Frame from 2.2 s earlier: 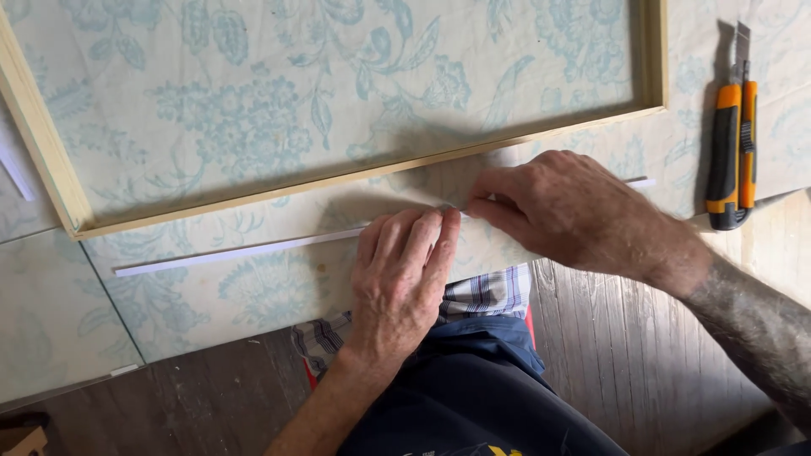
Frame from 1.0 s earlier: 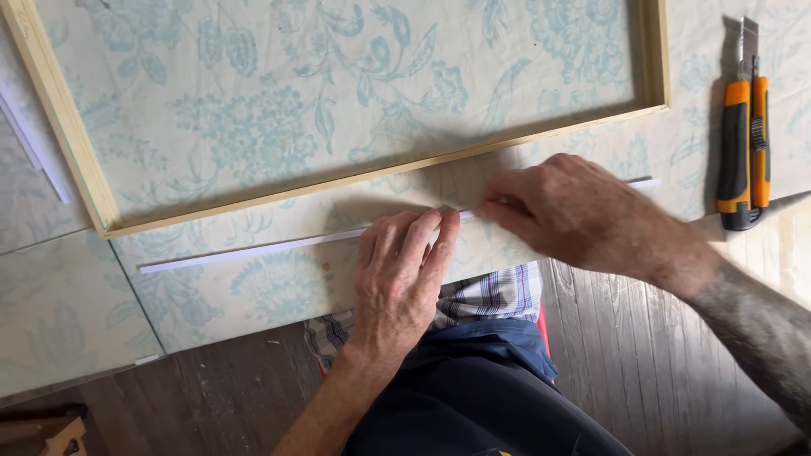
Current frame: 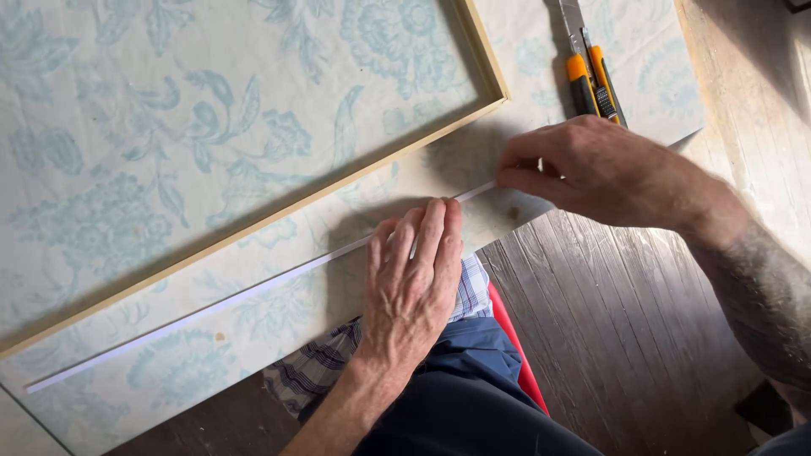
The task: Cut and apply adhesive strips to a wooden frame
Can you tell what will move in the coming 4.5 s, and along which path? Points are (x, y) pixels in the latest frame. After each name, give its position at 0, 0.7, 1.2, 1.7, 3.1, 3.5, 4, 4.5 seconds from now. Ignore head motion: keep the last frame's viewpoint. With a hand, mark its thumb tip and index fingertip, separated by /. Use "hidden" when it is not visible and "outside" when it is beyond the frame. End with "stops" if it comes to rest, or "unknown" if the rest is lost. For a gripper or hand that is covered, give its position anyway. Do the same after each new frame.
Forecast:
long white adhesive strip: (317, 262) (298, 270) (247, 290) (159, 327) (64, 362) (69, 362) (186, 328) (215, 322)
left hand: (449, 237)/(450, 202) (474, 254)/(450, 204) (198, 368)/(173, 353) (181, 370)/(127, 340) (206, 384)/(162, 350) (202, 389)/(163, 354) (189, 369)/(128, 349) (69, 409)/(57, 395)
right hand: (504, 181)/(504, 190) (531, 174)/(529, 189) (459, 197)/(460, 203) (168, 324)/(205, 322) (34, 373)/(78, 378) (46, 378)/(98, 377) (223, 342)/(181, 315) (241, 316)/(239, 305)

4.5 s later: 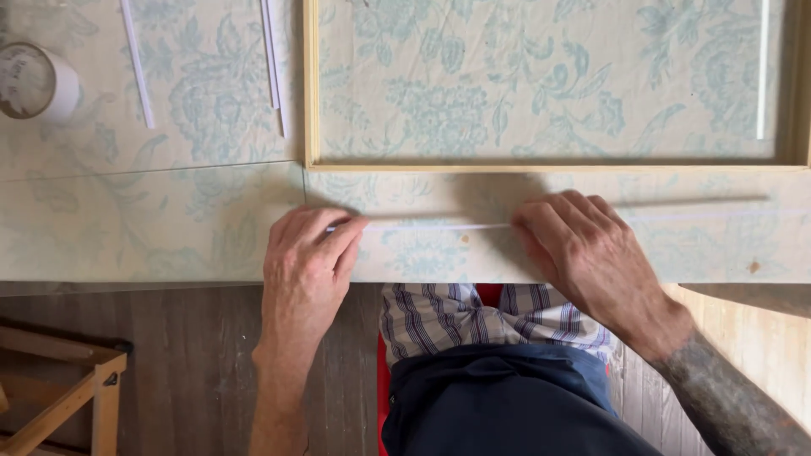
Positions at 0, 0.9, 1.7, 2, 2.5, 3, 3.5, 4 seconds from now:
long white adhesive strip: (504, 225) (603, 262) (583, 264) (600, 270) (756, 285) (767, 276) (746, 266) (753, 263)
left hand: (360, 234)/(364, 219) (438, 308)/(411, 310) (381, 302)/(380, 284) (399, 297)/(398, 286) (441, 333)/(434, 318) (451, 327)/(447, 309) (449, 317)/(449, 302) (458, 317)/(454, 301)
right hand: (518, 233)/(522, 223) (636, 254)/(639, 245) (631, 259)/(608, 248) (575, 306)/(591, 241) (488, 363)/(472, 330) (500, 356)/(492, 332) (484, 337)/(485, 317) (503, 335)/(495, 322)

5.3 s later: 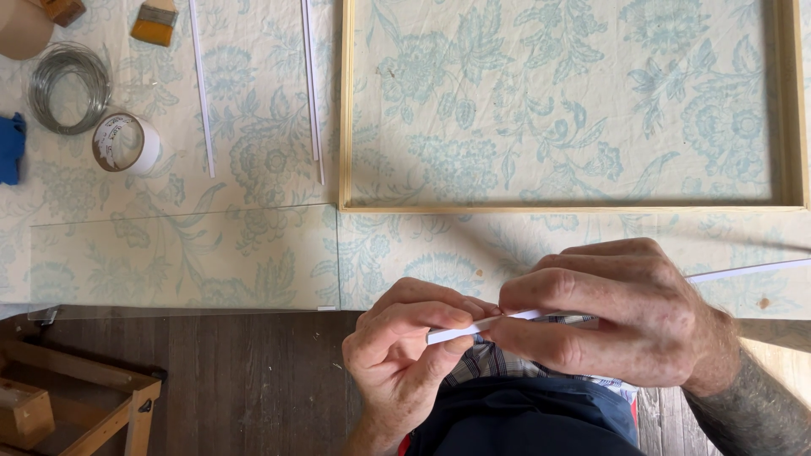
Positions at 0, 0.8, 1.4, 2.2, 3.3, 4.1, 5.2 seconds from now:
long white adhesive strip: (697, 279) (683, 269) (646, 264) (734, 245) (522, 145) (546, 155) (578, 166)
left hand: (464, 331)/(464, 320) (469, 341)/(466, 328) (487, 357)/(479, 345) (494, 378)/(491, 356) (549, 335)/(556, 309) (563, 349)/(568, 318) (568, 354)/(573, 320)
right hand: (519, 341)/(503, 332) (513, 348)/(494, 333) (537, 372)/(509, 337) (567, 344)/(572, 313) (635, 352)/(643, 340) (608, 357)/(595, 340) (621, 364)/(610, 345)

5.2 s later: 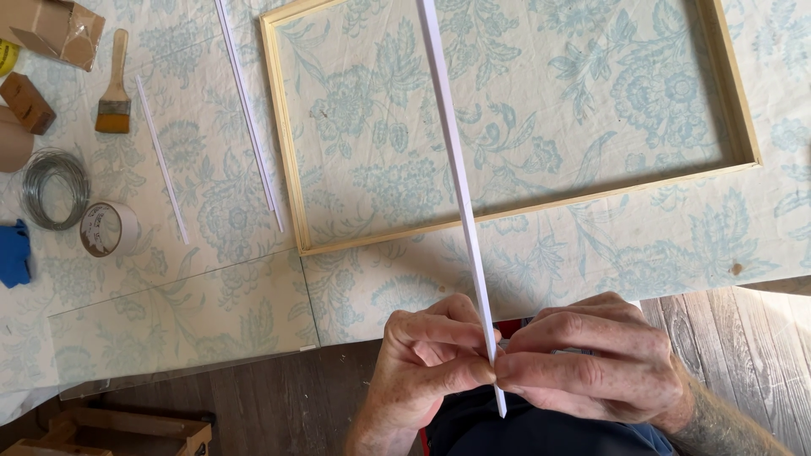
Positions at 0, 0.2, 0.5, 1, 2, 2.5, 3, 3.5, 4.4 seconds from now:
long white adhesive strip: (461, 190) (466, 189) (461, 189) (445, 189) (342, 345) (333, 216) (343, 221) (348, 188) (385, 172)
left hand: (488, 374)/(486, 340) (492, 371)/(489, 340) (490, 372)/(487, 340) (490, 370)/(490, 344) (476, 317)/(466, 308) (481, 308)/(468, 297) (483, 309)/(473, 298) (477, 318)/(468, 294) (493, 350)/(488, 325)
right hand: (515, 386)/(507, 366) (519, 387)/(506, 367) (513, 384)/(505, 363) (515, 389)/(508, 363) (499, 326)/(488, 315) (507, 299)/(504, 310) (499, 295)/(498, 301) (505, 312)/(501, 306) (532, 358)/(593, 362)

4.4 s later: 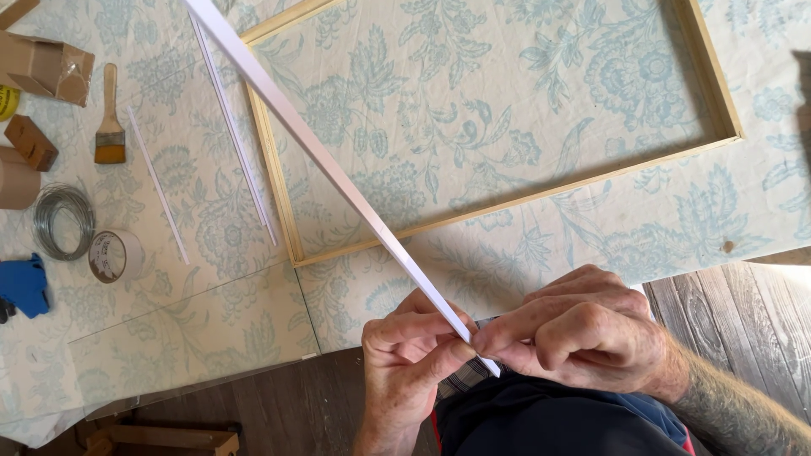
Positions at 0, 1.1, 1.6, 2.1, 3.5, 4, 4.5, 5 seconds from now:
long white adhesive strip: (345, 186) (359, 182) (379, 182) (425, 177) (457, 184) (356, 191) (381, 202) (414, 182)
small white paper scrap: hidden hidden hidden hidden hidden (496, 299) (485, 261) (479, 262)
left hand: (468, 350)/(461, 326) (471, 349)/(461, 325) (476, 352)/(466, 326) (480, 342)/(470, 313) (493, 338)/(489, 305) (416, 299)/(406, 272) (433, 313)/(428, 291) (469, 328)/(468, 308)
right hand: (496, 355)/(553, 356) (512, 369)/(552, 369) (505, 361)/(486, 339) (488, 326)/(490, 319) (500, 330)/(502, 317) (520, 273)/(522, 287) (506, 259)/(510, 256) (438, 296)/(445, 287)

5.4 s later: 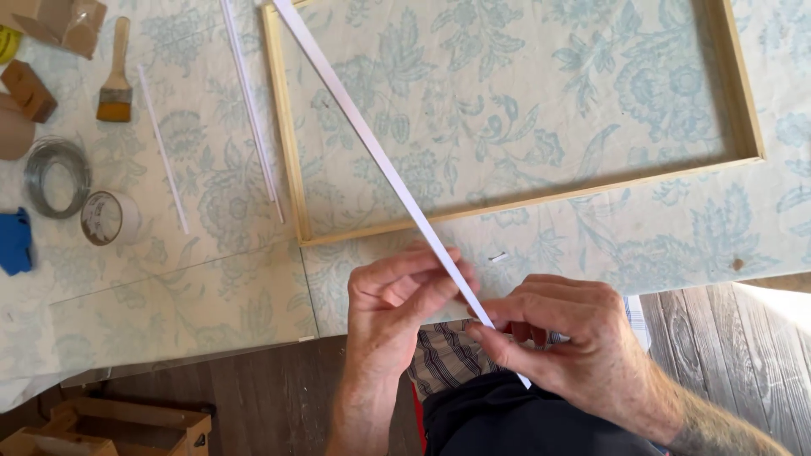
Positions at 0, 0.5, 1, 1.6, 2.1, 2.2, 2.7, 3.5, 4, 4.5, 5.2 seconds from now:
long white adhesive strip: (395, 181) (376, 171) (399, 172) (379, 168) (364, 177) (364, 177) (377, 176) (479, 189) (495, 193) (494, 192) (487, 190)
left hand: (456, 285)/(456, 257) (472, 323)/(472, 302) (480, 325)/(480, 305) (485, 333)/(480, 314) (487, 336)/(481, 323) (487, 335)/(480, 322) (491, 334)/(487, 322) (500, 346)/(501, 321) (504, 352)/(503, 324) (507, 352)/(506, 328) (510, 357)/(509, 334)
right hand: (472, 334)/(478, 321) (485, 336)/(492, 312) (503, 344)/(494, 317) (507, 348)/(496, 326) (510, 353)/(500, 329) (510, 352)/(500, 328) (515, 352)/(504, 330) (507, 368)/(513, 341) (509, 376)/(518, 347) (514, 376)/(518, 344) (515, 378)/(528, 340)

